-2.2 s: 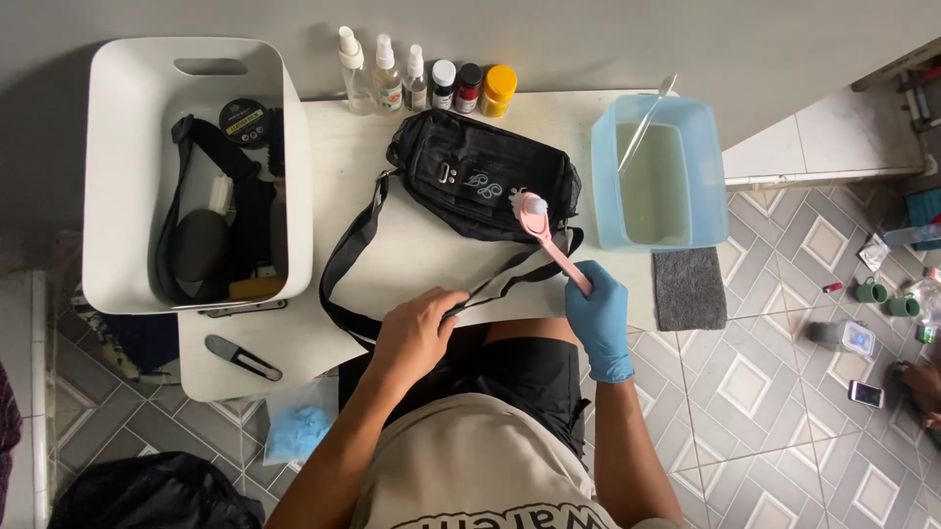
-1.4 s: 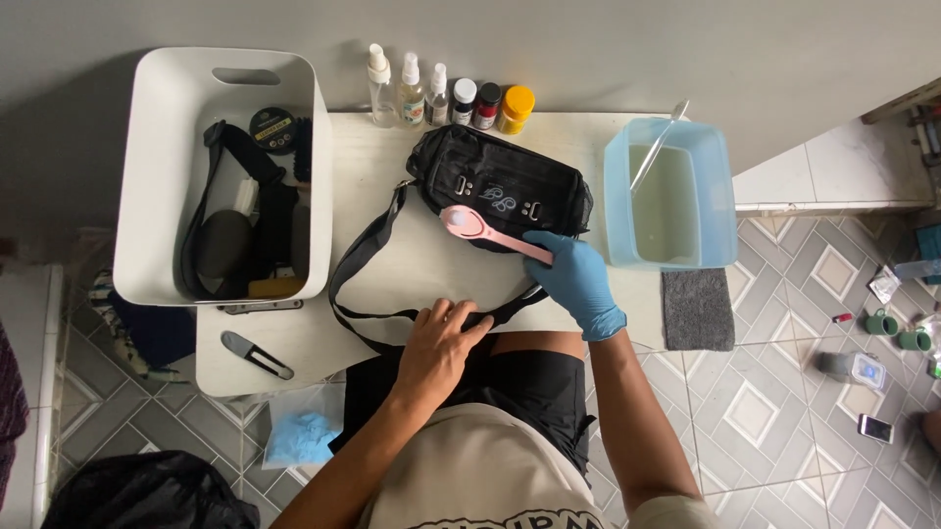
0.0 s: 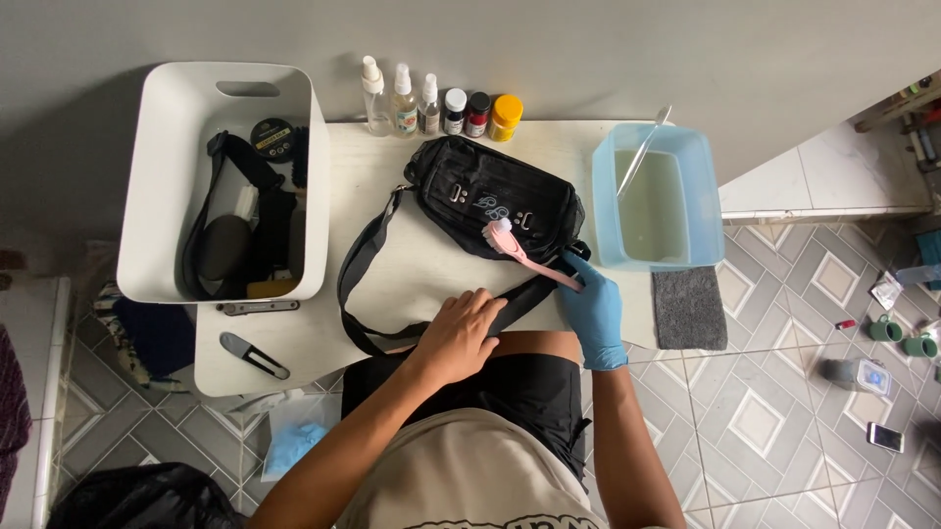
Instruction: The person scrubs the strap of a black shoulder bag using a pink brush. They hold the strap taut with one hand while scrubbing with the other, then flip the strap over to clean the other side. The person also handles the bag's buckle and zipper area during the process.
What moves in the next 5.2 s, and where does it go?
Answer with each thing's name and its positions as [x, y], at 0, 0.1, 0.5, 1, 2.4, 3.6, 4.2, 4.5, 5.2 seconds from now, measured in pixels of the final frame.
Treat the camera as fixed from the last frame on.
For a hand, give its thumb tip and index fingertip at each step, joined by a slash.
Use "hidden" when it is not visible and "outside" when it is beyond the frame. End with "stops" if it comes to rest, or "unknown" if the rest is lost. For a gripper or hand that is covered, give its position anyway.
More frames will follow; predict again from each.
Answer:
pink scrubbing brush: [529, 263] [529, 264] [491, 249] [512, 228] [569, 306] [574, 308] [574, 316] [584, 319] [561, 312]
left hand: [495, 338]/[503, 304] [501, 330]/[508, 304] [491, 336]/[516, 300] [511, 340]/[519, 316] [496, 332]/[524, 309] [497, 345]/[507, 309] [489, 337]/[505, 310] [490, 341]/[500, 306] [477, 339]/[495, 325]
right hand: [561, 283]/[568, 258] [565, 285]/[567, 257] [528, 275]/[513, 248] [543, 260]/[527, 237] [592, 345]/[591, 320] [594, 344]/[594, 322] [600, 358]/[597, 332] [600, 368]/[603, 339] [586, 352]/[585, 327]

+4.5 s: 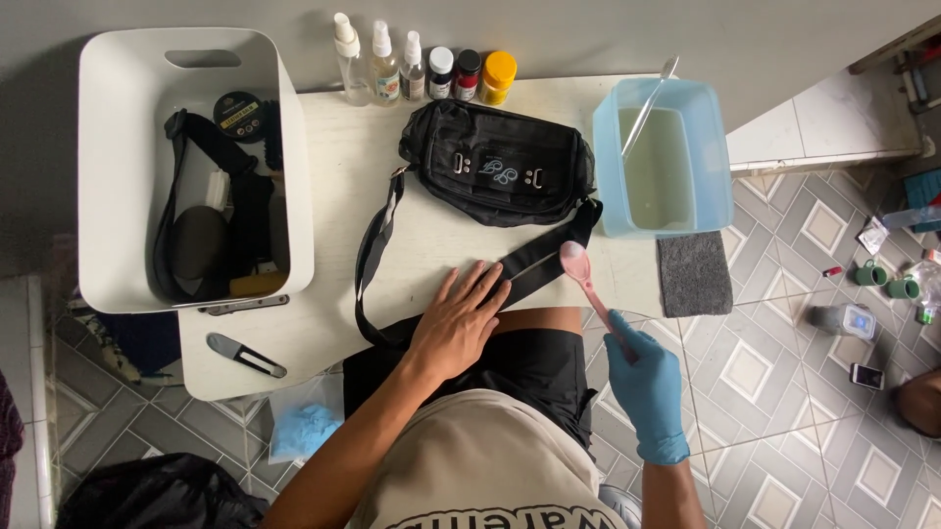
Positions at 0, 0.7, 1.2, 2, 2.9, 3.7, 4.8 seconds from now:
pink scrubbing brush: [593, 294] [568, 288] [536, 304] [551, 325] [563, 306] [560, 302] [573, 307]
left hand: [495, 321]/[504, 284] [482, 320]/[499, 303] [486, 316]/[497, 306] [485, 319]/[494, 303] [485, 318]/[500, 302] [465, 329]/[496, 294] [467, 333]/[489, 302]
right hand: [610, 344]/[613, 314] [596, 328]/[594, 303] [567, 339]/[561, 318] [584, 364]/[572, 337] [595, 346]/[586, 321] [588, 354]/[585, 326] [598, 344]/[597, 322]

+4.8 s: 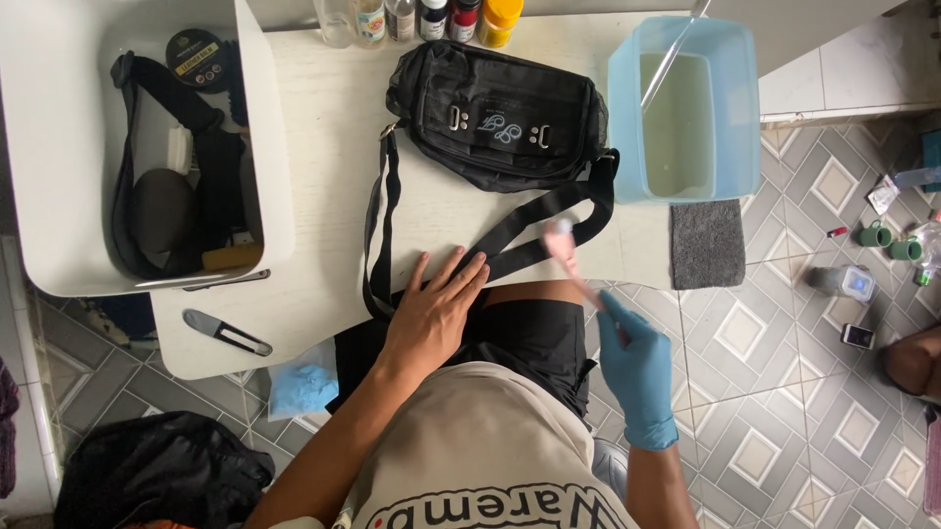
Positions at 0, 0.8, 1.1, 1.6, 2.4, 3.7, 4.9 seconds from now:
pink scrubbing brush: [578, 278] [527, 279] [539, 272] [531, 285] [521, 297] [561, 257] [563, 278]
left hand: [463, 304]/[487, 271] [459, 304]/[488, 272] [462, 301]/[487, 277] [450, 295]/[465, 282] [450, 291]/[462, 278] [414, 290]/[420, 296] [427, 287]/[429, 274]
right hand: [603, 318]/[603, 295] [562, 311]/[557, 288] [569, 306]/[563, 282] [566, 336]/[553, 297] [558, 340]/[549, 315] [590, 304]/[586, 277] [593, 333]/[585, 300]

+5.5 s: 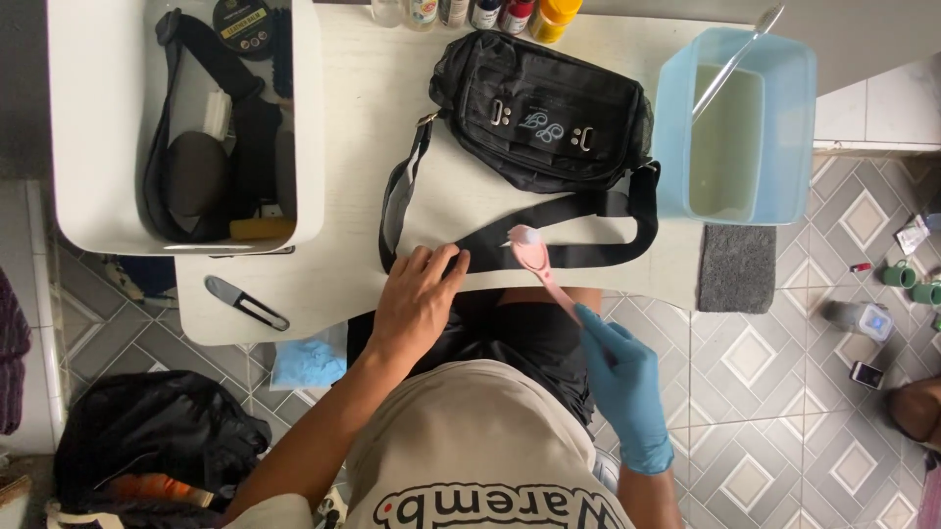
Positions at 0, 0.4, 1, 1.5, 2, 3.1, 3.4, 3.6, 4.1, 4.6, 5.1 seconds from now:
pink scrubbing brush: [553, 287] [555, 269] [577, 270] [509, 286] [513, 273] [535, 287] [602, 290] [516, 286] [504, 272] [615, 269] [619, 278]
left hand: [448, 280]/[462, 256] [420, 263]/[441, 254] [434, 255]/[438, 265] [450, 261]/[455, 256] [456, 258]/[459, 256] [459, 259]/[461, 250] [463, 257]/[465, 249] [464, 258]/[469, 250] [460, 263]/[466, 247] [439, 221]/[395, 175] [446, 218]/[440, 201]
right hand: [583, 338]/[579, 307] [587, 321]/[583, 293] [605, 320]/[604, 294] [540, 337]/[536, 306] [550, 331]/[542, 297] [561, 340]/[557, 308] [616, 350]/[615, 313] [544, 334]/[538, 306] [536, 327]/[530, 294] [625, 327]/[632, 296] [633, 340]/[641, 310]

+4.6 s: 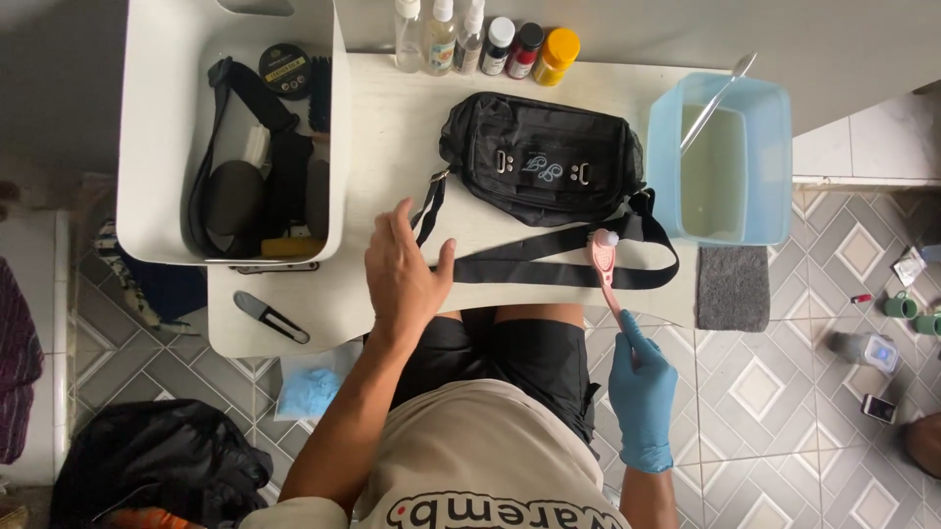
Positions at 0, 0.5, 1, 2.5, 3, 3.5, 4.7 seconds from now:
black shoulder bag: [543, 160] [534, 163] [535, 162] [514, 163] [508, 165] [501, 163] [507, 158]
pink scrubbing brush: [609, 289] [612, 297] [561, 298] [556, 287] [505, 248] [469, 267] [470, 264]
left hand: [448, 244]/[411, 202] [453, 242]/[448, 227] [444, 233]/[437, 205] [428, 256]/[443, 242] [422, 214]/[432, 204] [416, 203]/[428, 185] [405, 196]/[424, 184]
right hand: [621, 343]/[625, 314] [629, 355]/[635, 327] [584, 351]/[583, 317] [576, 322]/[586, 290] [546, 276]/[534, 250] [522, 283]/[506, 264] [516, 283]/[499, 269]

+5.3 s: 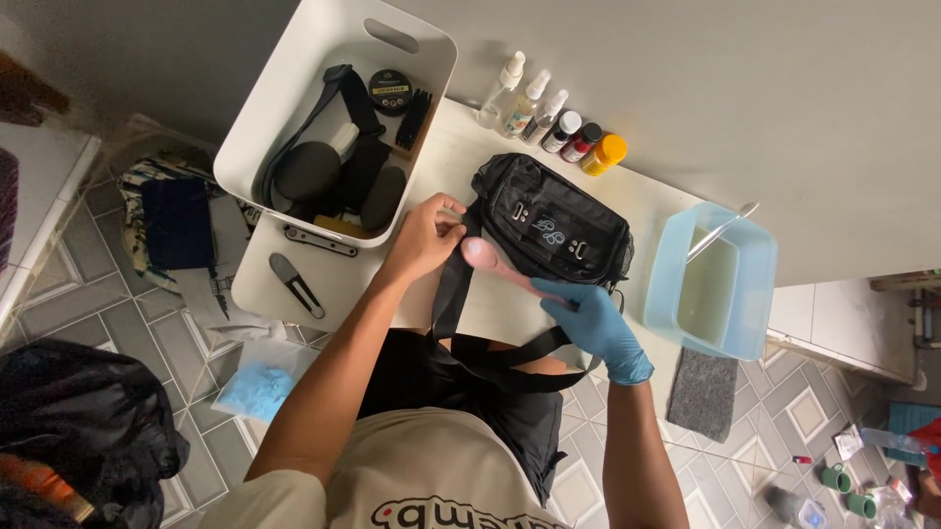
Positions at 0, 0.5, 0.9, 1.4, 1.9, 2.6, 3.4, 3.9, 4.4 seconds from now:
black shoulder bag: [551, 225] [549, 225] [556, 227] [558, 237] [554, 237] [560, 252] [577, 337] [556, 380] [544, 367]
pink scrubbing brush: [516, 276] [501, 319] [498, 287] [511, 291] [562, 328] [578, 330] [686, 393] [710, 301] [666, 308]
left hand: [461, 233]/[462, 215] [460, 243]/[460, 217] [456, 275]/[437, 229] [466, 287]/[452, 246] [436, 286]/[477, 261] [453, 371]/[499, 304] [592, 334]/[586, 282] [648, 307]/[621, 317] [630, 346]/[603, 385]
right hand: [544, 310]/[538, 295] [546, 334]/[532, 321] [531, 313]/[519, 295] [545, 320]/[531, 301] [584, 375]/[579, 347] [591, 382]/[591, 351] [605, 419]/[624, 376] [626, 336]/[641, 321] [665, 357]/[669, 358]

